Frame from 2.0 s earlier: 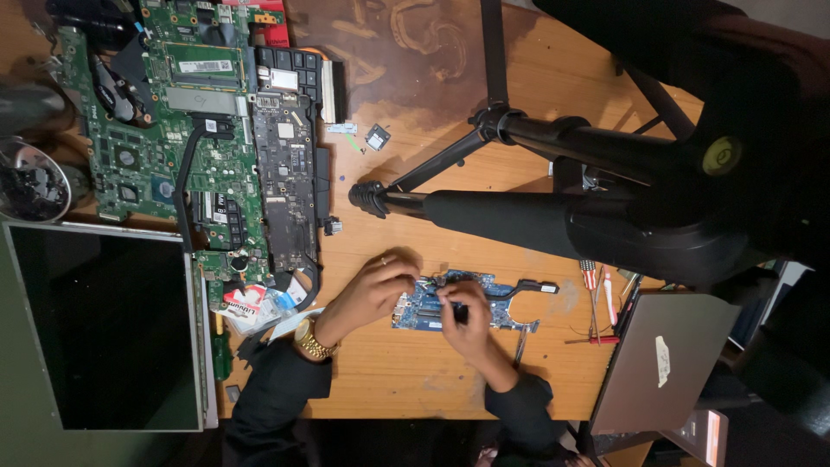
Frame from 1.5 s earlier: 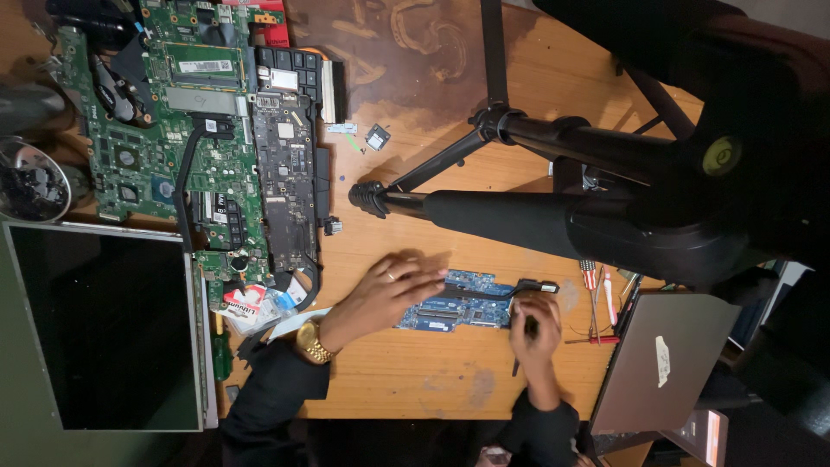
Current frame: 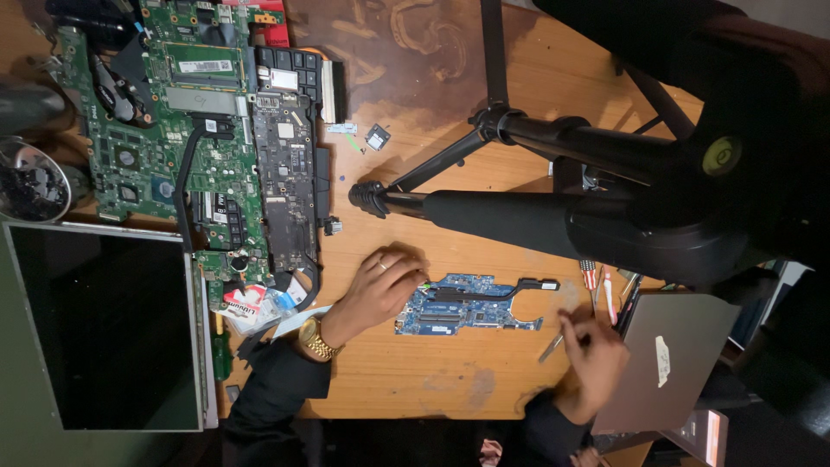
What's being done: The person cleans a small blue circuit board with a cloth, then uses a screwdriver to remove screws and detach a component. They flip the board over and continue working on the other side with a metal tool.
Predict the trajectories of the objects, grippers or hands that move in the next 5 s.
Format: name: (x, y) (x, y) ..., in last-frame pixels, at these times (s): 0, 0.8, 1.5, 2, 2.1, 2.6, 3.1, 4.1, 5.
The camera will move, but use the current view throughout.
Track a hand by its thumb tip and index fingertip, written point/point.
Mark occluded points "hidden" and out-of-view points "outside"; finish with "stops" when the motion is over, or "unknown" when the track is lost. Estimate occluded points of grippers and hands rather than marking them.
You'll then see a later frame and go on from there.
small blue circuit board: (467, 305) (466, 306) (479, 285) (482, 279) (482, 279) (482, 282) (485, 284) (472, 295) (469, 312)
left hand: (416, 284)/(421, 277) (413, 286)/(419, 279) (403, 283)/(411, 272) (407, 288)/(414, 268) (407, 287)/(414, 267) (406, 289)/(412, 271) (409, 287)/(412, 273) (404, 298)/(413, 283) (400, 296)/(409, 291)
right hand: (563, 319)/(574, 331) (555, 296)/(555, 289) (557, 301)/(548, 295) (552, 306)/(545, 303) (554, 306)/(546, 304) (556, 307)/(548, 304) (561, 308)/(552, 301) (566, 311)/(572, 308) (574, 338)/(560, 320)

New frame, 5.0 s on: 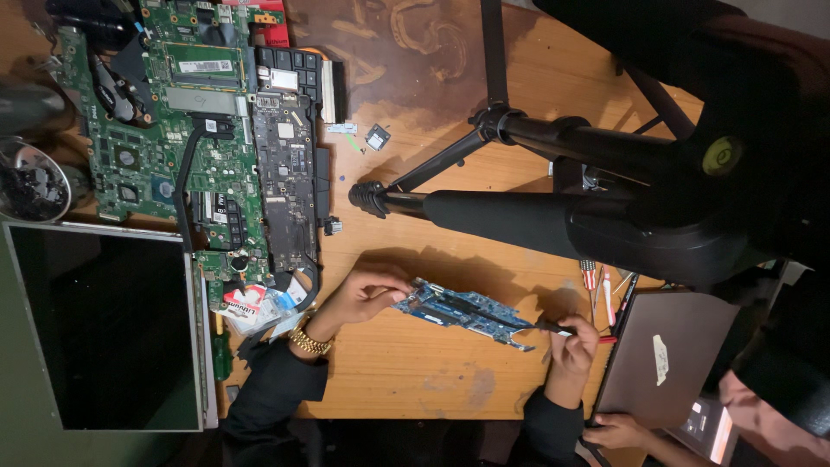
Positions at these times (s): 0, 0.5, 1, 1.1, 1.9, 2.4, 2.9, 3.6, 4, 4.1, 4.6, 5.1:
small blue circuit board: (469, 313) (467, 311) (462, 316) (463, 314) (469, 303) (470, 314) (472, 316) (470, 315) (467, 319) (467, 323) (472, 315) (480, 339)
left hand: (401, 297)/(410, 292) (399, 296)/(407, 290) (399, 289)/(407, 282) (400, 288)/(408, 281) (406, 291)/(414, 285) (406, 294)/(414, 289) (407, 296)/(415, 293) (406, 296)/(415, 291) (400, 297)/(409, 293) (397, 293)/(406, 289) (398, 295)/(412, 284) (410, 320)/(412, 317)
right hand: (575, 338)/(561, 320) (574, 339)/(580, 316) (572, 344)/(559, 332) (575, 343)/(559, 327) (549, 320)/(559, 314) (537, 337)/(532, 318) (527, 335)/(528, 332) (543, 338)/(533, 326) (551, 345)/(558, 313) (552, 340)/(556, 311) (528, 353)/(535, 348) (564, 373)/(569, 362)

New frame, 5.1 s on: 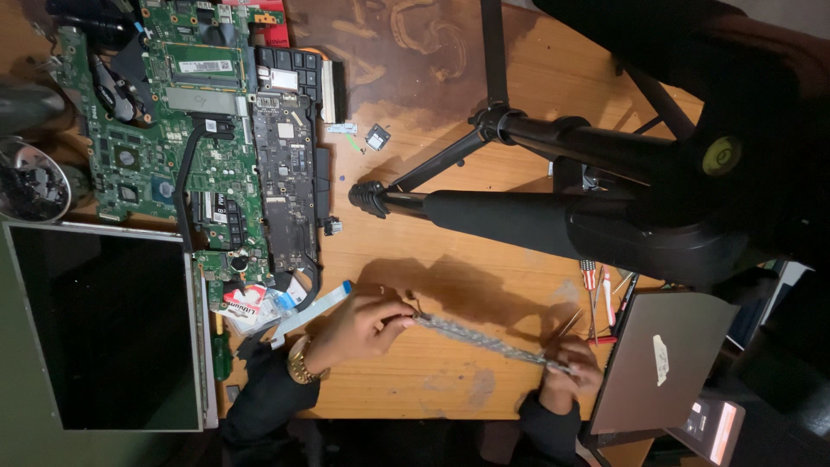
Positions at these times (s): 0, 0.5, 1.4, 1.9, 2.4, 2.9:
small blue circuit board: (480, 340) (478, 327) (479, 339) (473, 335) (477, 344) (477, 383)
left hand: (410, 321)/(412, 318) (411, 313)/(413, 311) (415, 323)/(413, 323) (408, 322)/(387, 335) (412, 346)/(394, 352) (422, 399)/(422, 397)
right hand: (564, 374)/(569, 363) (545, 349)/(565, 335) (548, 345)/(561, 328) (543, 360)/(541, 351) (559, 370)/(551, 366) (570, 391)/(542, 373)

